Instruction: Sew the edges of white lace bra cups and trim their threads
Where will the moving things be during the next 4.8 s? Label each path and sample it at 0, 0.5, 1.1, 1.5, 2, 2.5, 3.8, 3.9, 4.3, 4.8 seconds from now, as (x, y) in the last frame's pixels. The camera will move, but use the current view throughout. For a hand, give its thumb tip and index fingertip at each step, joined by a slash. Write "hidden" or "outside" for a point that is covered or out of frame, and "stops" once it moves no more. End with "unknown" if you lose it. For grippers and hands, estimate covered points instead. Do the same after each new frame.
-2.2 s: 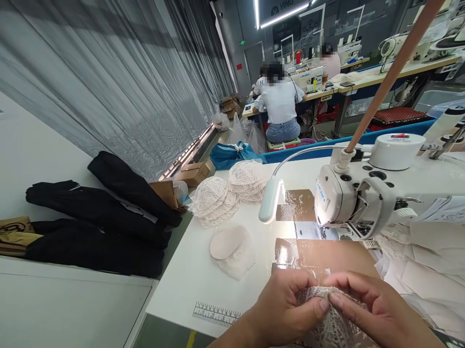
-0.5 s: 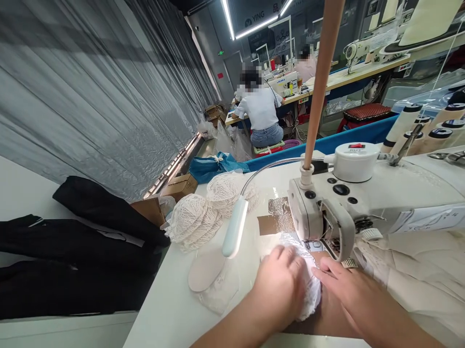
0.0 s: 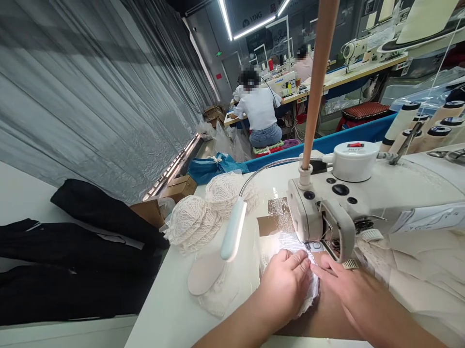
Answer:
white lace bra cup: (296, 261) (289, 248) (283, 241) (310, 313) (308, 304) (312, 305) (299, 279) (301, 280) (295, 267) (294, 266)
left hand: (311, 274)/(316, 270) (305, 261)/(310, 258) (294, 254)/(302, 241) (298, 313)/(321, 312) (279, 262)/(277, 243) (309, 287)/(306, 256) (300, 280)/(300, 281) (301, 289)/(306, 284) (309, 294)/(317, 287) (311, 293)/(320, 285)
right hand: (347, 284)/(313, 268) (344, 274)/(309, 257) (342, 277)/(309, 261) (336, 280)/(317, 274) (340, 281)/(316, 273) (342, 280)/(320, 274) (343, 292)/(322, 290) (346, 297)/(323, 296) (350, 300)/(328, 303) (350, 295)/(326, 291)

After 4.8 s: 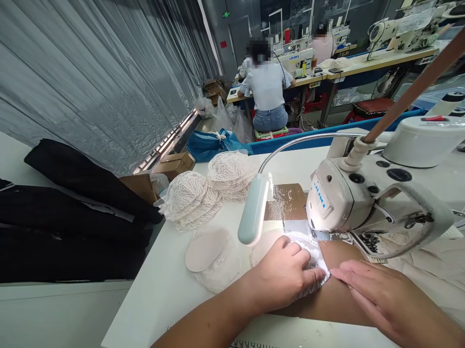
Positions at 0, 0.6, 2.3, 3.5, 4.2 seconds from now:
white lace bra cup: (298, 251) (299, 254) (294, 254) (301, 266) (293, 233)
left hand: (315, 279)/(324, 272) (310, 278)/(319, 262) (302, 250)/(296, 243) (310, 261)/(316, 244) (308, 256)/(315, 243)
right hand: (357, 284)/(332, 278) (354, 287)/(327, 284) (337, 260)/(317, 244) stops

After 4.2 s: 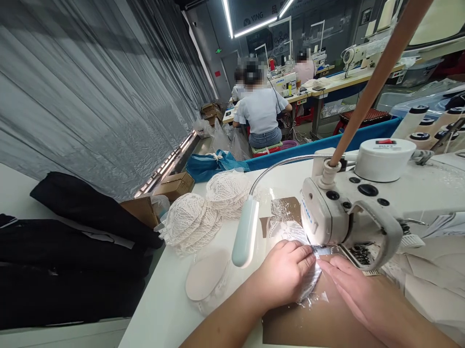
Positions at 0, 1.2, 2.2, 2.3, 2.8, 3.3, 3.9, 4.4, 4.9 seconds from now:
left hand: (311, 274)/(317, 259) (306, 279)/(316, 267) (302, 279)/(316, 268) (304, 282)/(319, 267) (309, 284)/(319, 267) (315, 284)/(315, 267) (309, 279)/(299, 279) (307, 277)/(305, 280) (315, 288)/(316, 283)
right hand: (344, 277)/(318, 261) (339, 285)/(310, 272) (343, 278)/(315, 270) (346, 282)/(315, 270) (352, 286)/(322, 272) (352, 275)/(323, 257) (343, 287)/(321, 285) (341, 287)/(321, 284) (341, 286)/(329, 292)

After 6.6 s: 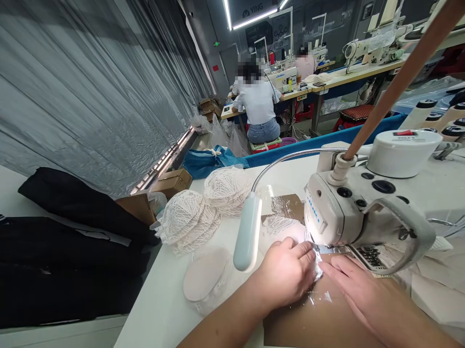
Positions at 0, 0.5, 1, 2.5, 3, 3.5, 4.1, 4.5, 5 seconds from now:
white lace bra cup: (289, 237) (287, 234) (287, 237) (265, 231) stops
white lace bra cup: (206, 278) (206, 278) (206, 278) (211, 295) (328, 324) (329, 313) (317, 304) (312, 297) (305, 283)
left hand: (319, 272)/(315, 257) (316, 272)/(316, 259) (316, 276)/(318, 269) (202, 278)/(197, 275) (310, 292)/(318, 261) (323, 288)/(323, 281) (317, 278)/(318, 255) (312, 272)/(317, 251) (327, 301)/(323, 278)
right hand: (351, 280)/(320, 264) (346, 266)/(325, 249) (353, 277)/(319, 261) unknown

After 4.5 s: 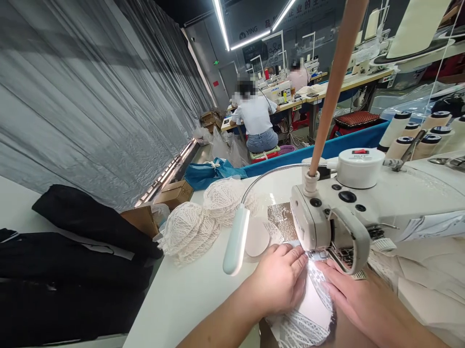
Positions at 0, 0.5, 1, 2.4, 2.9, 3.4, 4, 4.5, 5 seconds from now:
white lace bra cup: (305, 304) (299, 291) (295, 289) (300, 293) (296, 290) (296, 291) (299, 286) (297, 278) (295, 269)
left hand: (305, 279)/(310, 258) (319, 308)/(316, 285) (311, 301)/(312, 279) (313, 288)/(306, 259) (308, 286)/(314, 279) (309, 289)/(317, 276) (313, 288)/(316, 264) (306, 277)/(312, 259) (297, 270)/(303, 258)
right hand: (329, 277)/(319, 265) (336, 280)/(323, 271) (345, 293)/(320, 287) (342, 273)/(316, 261) (345, 294)/(315, 290) (341, 287)/(315, 268) (324, 274)/(309, 257) unknown

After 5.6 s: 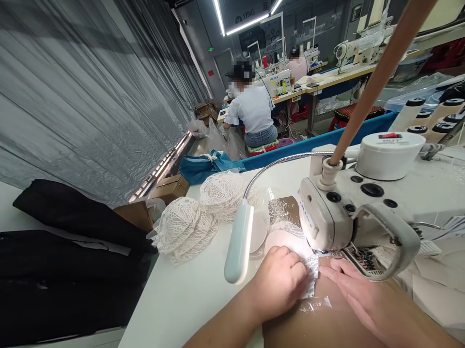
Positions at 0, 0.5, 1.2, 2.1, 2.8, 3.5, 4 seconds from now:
white lace bra cup: (293, 253) (293, 254) (292, 252) (293, 254) (293, 254) (292, 249) (289, 244)
left hand: (310, 281)/(304, 279) (305, 274)/(301, 279) (312, 286)/(319, 268) (315, 290)/(311, 281) (316, 299)/(321, 290) (313, 282)/(318, 267) (313, 279)/(318, 264)

